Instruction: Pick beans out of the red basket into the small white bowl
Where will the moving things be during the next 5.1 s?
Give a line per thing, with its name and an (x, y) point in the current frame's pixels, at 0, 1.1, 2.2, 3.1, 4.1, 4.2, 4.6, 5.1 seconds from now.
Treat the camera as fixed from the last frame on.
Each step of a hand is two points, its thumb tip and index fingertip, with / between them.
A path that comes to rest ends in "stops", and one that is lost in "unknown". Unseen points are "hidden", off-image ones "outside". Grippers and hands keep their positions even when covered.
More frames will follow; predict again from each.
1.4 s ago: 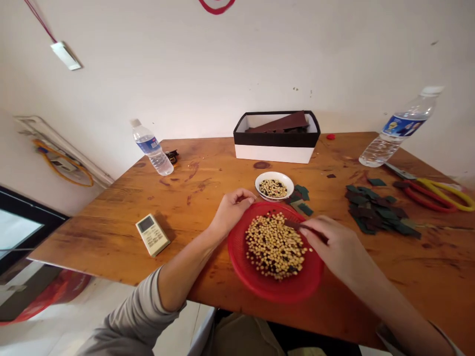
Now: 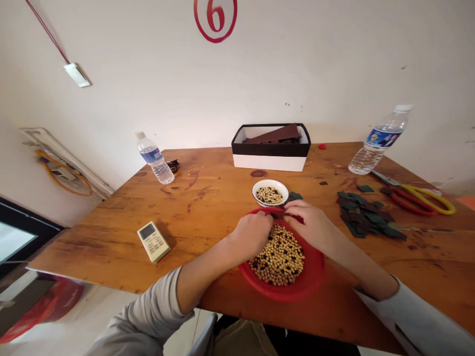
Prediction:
small dark sandpaper piece: (278, 215) (280, 215) (291, 209) (281, 210) (290, 206) (290, 206) (286, 207) (284, 207)
left hand: (262, 228)/(267, 228) (281, 216)/(278, 221) (263, 229)/(270, 237) (279, 208)/(280, 220) (277, 230)/(284, 235) (278, 233)/(284, 239) (277, 214)/(278, 218) (279, 205)/(279, 216)
right hand: (287, 216)/(281, 220) (293, 219)/(281, 220) (301, 214)/(288, 214) (296, 218)/(283, 216) (304, 214)/(290, 211) (304, 213)/(291, 211) (300, 215)/(288, 213) (299, 216)/(286, 213)

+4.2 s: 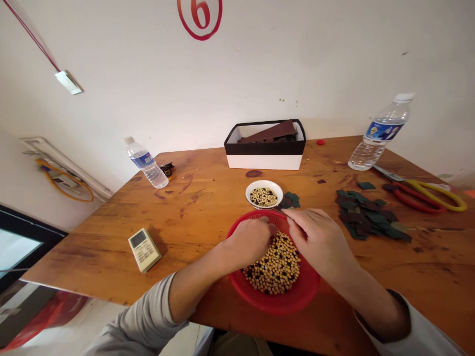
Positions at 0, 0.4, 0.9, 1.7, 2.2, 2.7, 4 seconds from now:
left hand: (270, 238)/(276, 245) (268, 217)/(269, 222) (270, 208)/(270, 220) (281, 219)/(282, 229) (261, 196)/(262, 201) (273, 240)/(276, 244) (276, 217)/(277, 226)

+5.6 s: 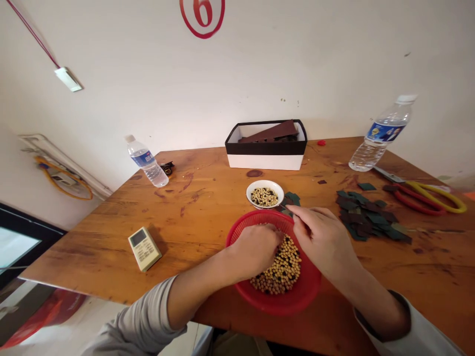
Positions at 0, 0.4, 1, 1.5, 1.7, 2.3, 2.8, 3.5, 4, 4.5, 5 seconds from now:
small dark sandpaper piece: (285, 208) (273, 211) (275, 211) (278, 211) (277, 211) (279, 210) (288, 202) (276, 210) (276, 211) (276, 211) (286, 203)
left hand: (271, 244)/(278, 248) (269, 206)/(270, 217) (269, 211)/(271, 222) (275, 216)/(271, 229) (277, 215)/(275, 230) (278, 220)/(278, 225) (275, 237)/(282, 247) (277, 212)/(271, 215) (284, 217)/(276, 223) (282, 216)/(274, 220) (272, 201)/(271, 205)
right hand: (300, 215)/(286, 210) (292, 222)/(277, 214) (293, 223)/(277, 216) (296, 221)/(279, 215) (296, 219)/(279, 214) (298, 220)/(279, 212) (303, 213)/(289, 205) (293, 220)/(277, 212) (292, 220)/(278, 214) (292, 221)/(278, 215) (301, 214)/(289, 207)

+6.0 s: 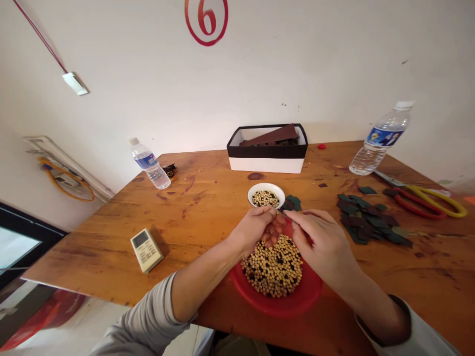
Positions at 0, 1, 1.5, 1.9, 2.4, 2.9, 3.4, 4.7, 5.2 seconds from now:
small pale bean: hidden hidden hidden (273, 214) (287, 227) (284, 225) hidden hidden hidden
left hand: (276, 213)/(282, 223) (265, 200)/(268, 201) (270, 240)/(276, 246) (276, 216)/(270, 216) (290, 228)/(284, 230) (287, 226)/(282, 227) (280, 221)/(282, 225) (267, 241)/(272, 240) (273, 224)/(274, 226)

